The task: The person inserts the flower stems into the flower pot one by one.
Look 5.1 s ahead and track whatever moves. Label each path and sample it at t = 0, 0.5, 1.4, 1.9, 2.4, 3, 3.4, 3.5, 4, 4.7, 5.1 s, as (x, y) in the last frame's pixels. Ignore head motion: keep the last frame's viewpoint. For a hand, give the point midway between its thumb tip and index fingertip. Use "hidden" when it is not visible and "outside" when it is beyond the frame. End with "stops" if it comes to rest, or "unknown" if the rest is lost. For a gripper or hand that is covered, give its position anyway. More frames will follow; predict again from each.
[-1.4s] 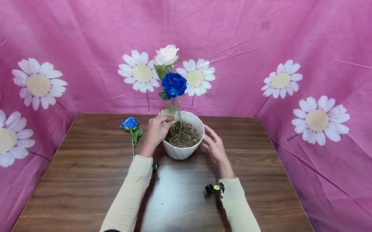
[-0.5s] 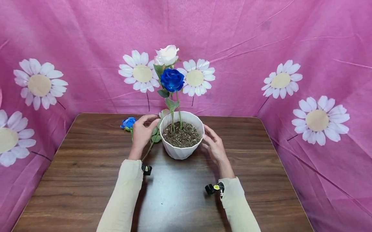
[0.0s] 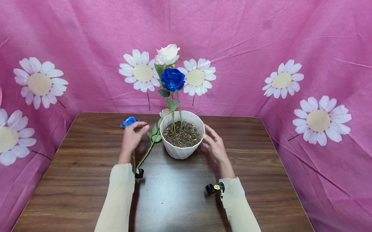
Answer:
pale green rose: (155, 137) (155, 137) (156, 137) (152, 121) (138, 112) (130, 108) (126, 102) (125, 102) (126, 87) (147, 74) (169, 72)
left hand: (149, 125) (152, 142) (152, 150) (152, 138) (146, 129) (144, 124) (142, 118) (142, 117) (148, 109) (168, 107) (183, 107)

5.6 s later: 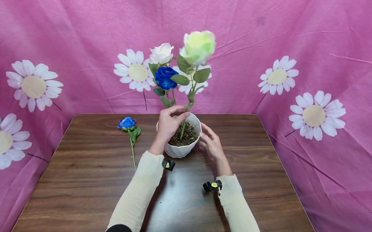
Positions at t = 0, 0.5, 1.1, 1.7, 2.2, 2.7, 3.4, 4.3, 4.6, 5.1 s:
pale green rose: (193, 79) (202, 85) (199, 84) (200, 85) (196, 85) (198, 90) (193, 88) (192, 88) (188, 86) (188, 86)
left hand: (191, 110) (196, 110) (196, 109) (195, 110) (193, 114) (194, 118) (193, 119) (191, 120) (187, 120) (171, 118)

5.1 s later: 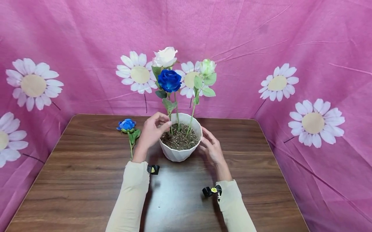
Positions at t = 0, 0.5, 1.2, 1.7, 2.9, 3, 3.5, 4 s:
light blue rose: (130, 137) (130, 137) (130, 137) (131, 138) (131, 136) (130, 135) (127, 131) (123, 128)
left hand: (173, 121) (154, 122) (132, 138) (132, 149) (136, 147) (135, 146) (134, 140) (133, 135)

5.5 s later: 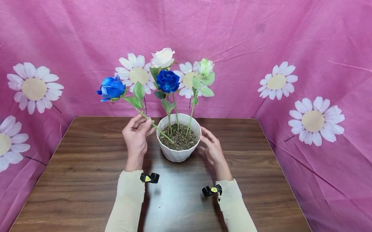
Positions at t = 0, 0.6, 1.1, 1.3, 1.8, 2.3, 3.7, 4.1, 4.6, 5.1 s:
light blue rose: (133, 104) (152, 103) (175, 104) (182, 106) (185, 101) (186, 103) (184, 105) (187, 106) stops
left hand: (150, 117) (166, 121) (180, 124) (184, 125) (186, 118) (186, 119) (184, 121) (185, 123) (186, 126) (186, 126)

